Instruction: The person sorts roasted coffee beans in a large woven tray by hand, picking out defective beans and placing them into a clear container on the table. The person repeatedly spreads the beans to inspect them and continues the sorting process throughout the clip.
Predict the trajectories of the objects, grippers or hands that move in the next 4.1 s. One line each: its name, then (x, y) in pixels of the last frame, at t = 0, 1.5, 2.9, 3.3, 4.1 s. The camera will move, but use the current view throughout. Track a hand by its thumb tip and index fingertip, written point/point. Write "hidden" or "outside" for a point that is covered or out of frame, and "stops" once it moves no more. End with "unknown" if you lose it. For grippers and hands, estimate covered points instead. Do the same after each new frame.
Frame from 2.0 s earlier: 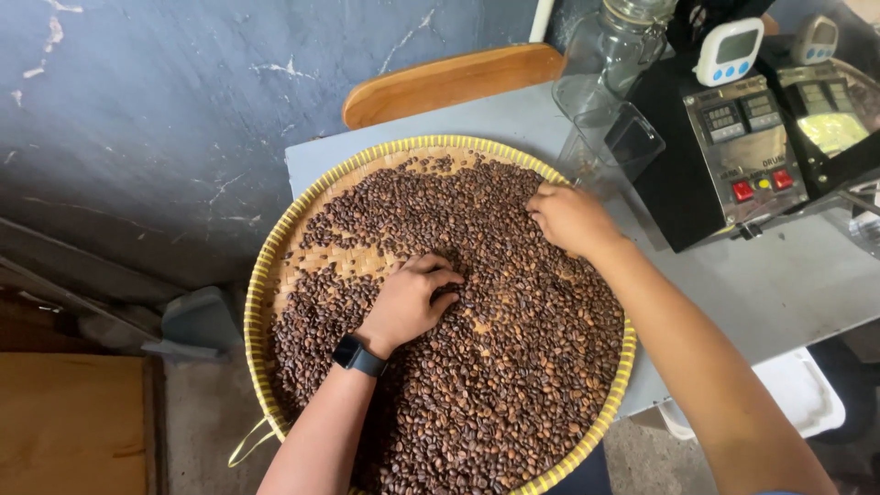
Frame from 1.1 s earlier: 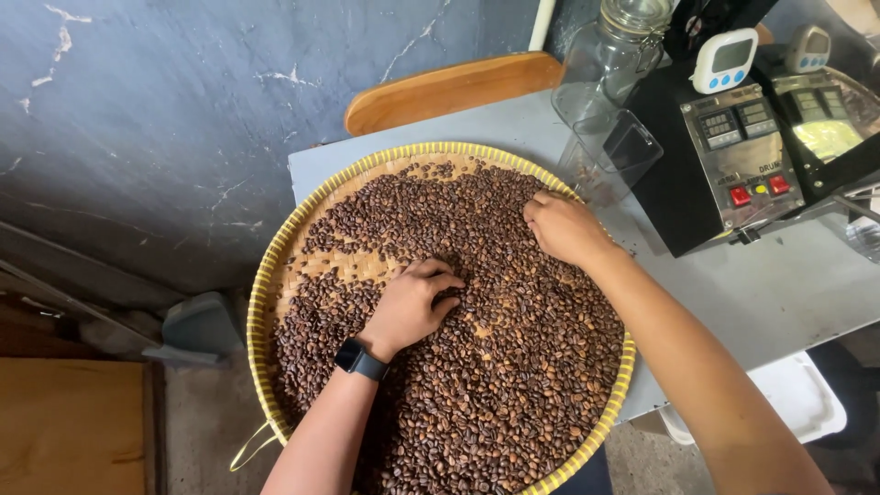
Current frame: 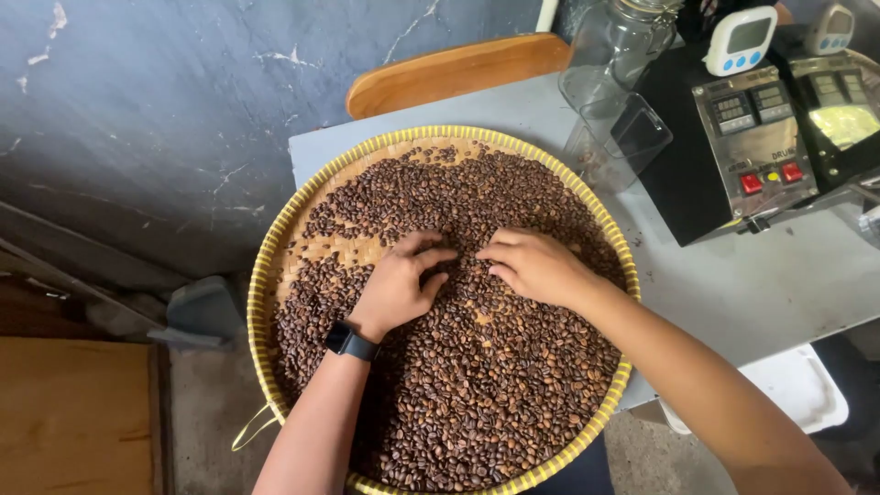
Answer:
left hand: (447, 275)/(456, 258) (417, 256)/(423, 242) stops
right hand: (494, 268)/(483, 259) (475, 266)/(468, 263) (538, 233)/(535, 228) (519, 263)/(514, 256) (629, 132)/(633, 124)

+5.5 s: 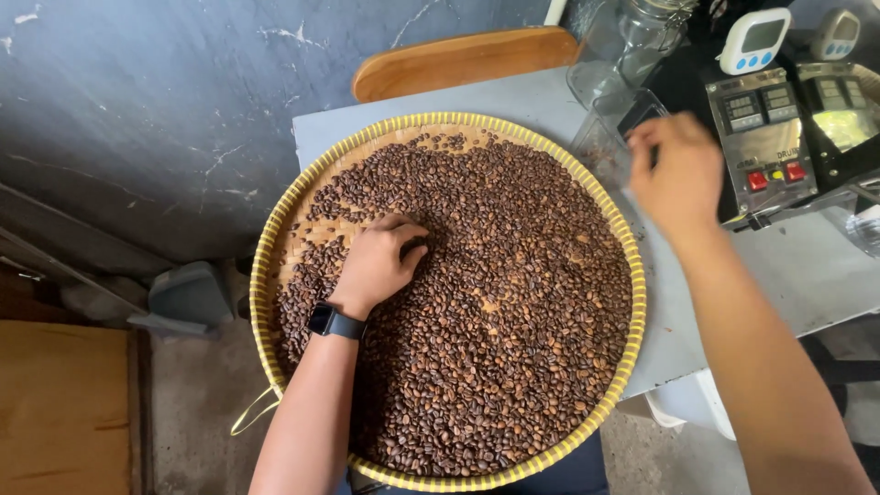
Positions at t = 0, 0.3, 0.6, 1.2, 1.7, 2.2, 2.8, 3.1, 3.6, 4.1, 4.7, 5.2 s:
left hand: (423, 247)/(427, 234) (420, 247)/(424, 232) (419, 253)/(422, 237) (419, 256)/(425, 242) (420, 256)/(426, 241) (420, 257)/(425, 242) (415, 253)/(425, 242) (405, 244)/(408, 225) (416, 235)/(379, 196) (497, 323)/(463, 260) (544, 330)/(522, 261) (449, 232)/(426, 187)
right hand: (635, 144)/(635, 142) (642, 133)/(643, 119) (575, 268)/(570, 253) (541, 302)/(530, 295) (553, 330)/(536, 314) (547, 296)/(538, 291) (644, 114)/(646, 99) (565, 181)/(567, 166) (553, 213)/(552, 205) (549, 218)/(549, 209) (545, 225)/(545, 217) (546, 225)/(546, 218)

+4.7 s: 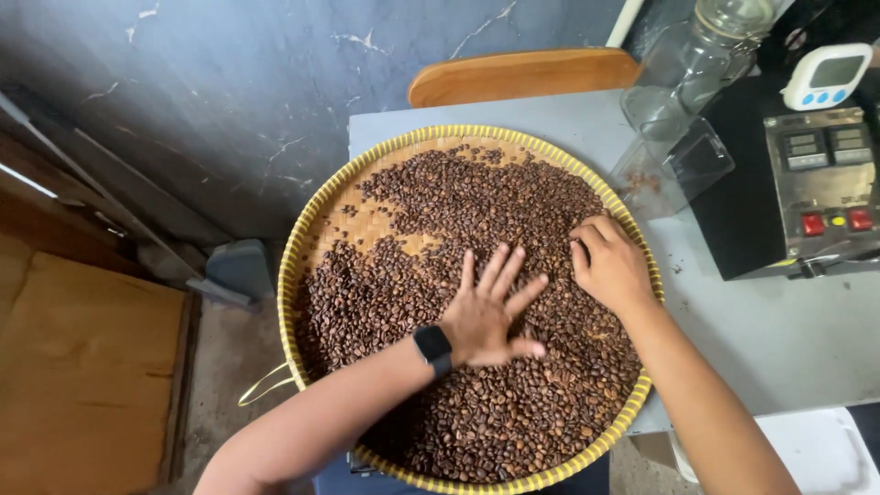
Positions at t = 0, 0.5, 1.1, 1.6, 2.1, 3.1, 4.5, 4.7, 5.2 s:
left hand: (553, 348)/(542, 276) (474, 239)/(458, 194) (492, 301)/(478, 264) (496, 240)/(490, 238) (537, 249)/(538, 250) (453, 267)/(455, 254) (427, 243)/(428, 231) (424, 244)/(423, 229) (414, 240)/(412, 223)
right hand: (573, 245)/(573, 237) (574, 245)/(575, 237) (570, 247)/(571, 241) (572, 244)/(573, 242) (544, 259)/(537, 242) (583, 192)/(581, 183) (509, 245)/(512, 244) (541, 221)/(542, 219) (694, 146)/(693, 146)

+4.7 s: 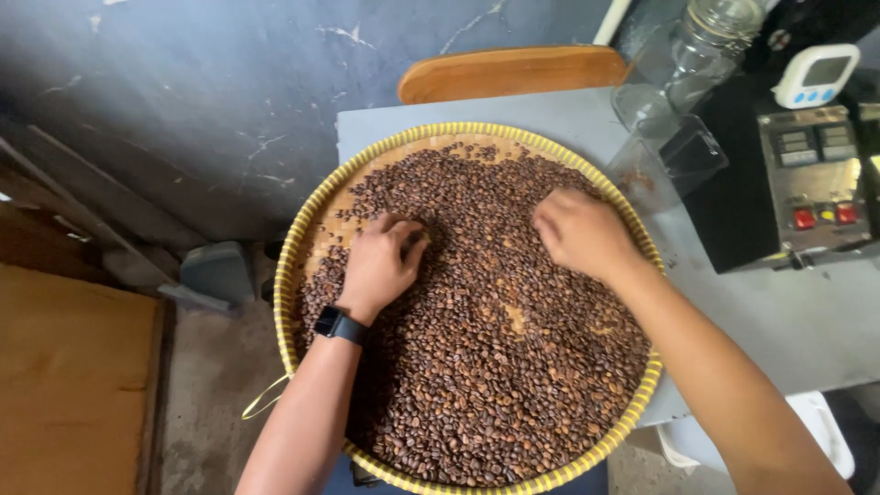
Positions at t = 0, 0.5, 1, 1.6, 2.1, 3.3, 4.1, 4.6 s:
defective coffee bean: hidden hidden hidden hidden hidden hidden (521, 279) (681, 155)
left hand: (425, 245)/(422, 229) (415, 241)/(412, 224) (412, 246)/(394, 216) (533, 336)/(518, 283) (576, 322)/(563, 265) (496, 274)/(496, 276) (519, 282)/(525, 277) (484, 259)/(487, 250)
right hand: (542, 220)/(542, 217) (691, 143)/(690, 143) (585, 253)/(575, 249) (574, 317)/(569, 305) (601, 302)/(586, 292) (594, 309)/(582, 300) (529, 285)/(526, 274) (686, 158)/(693, 152)

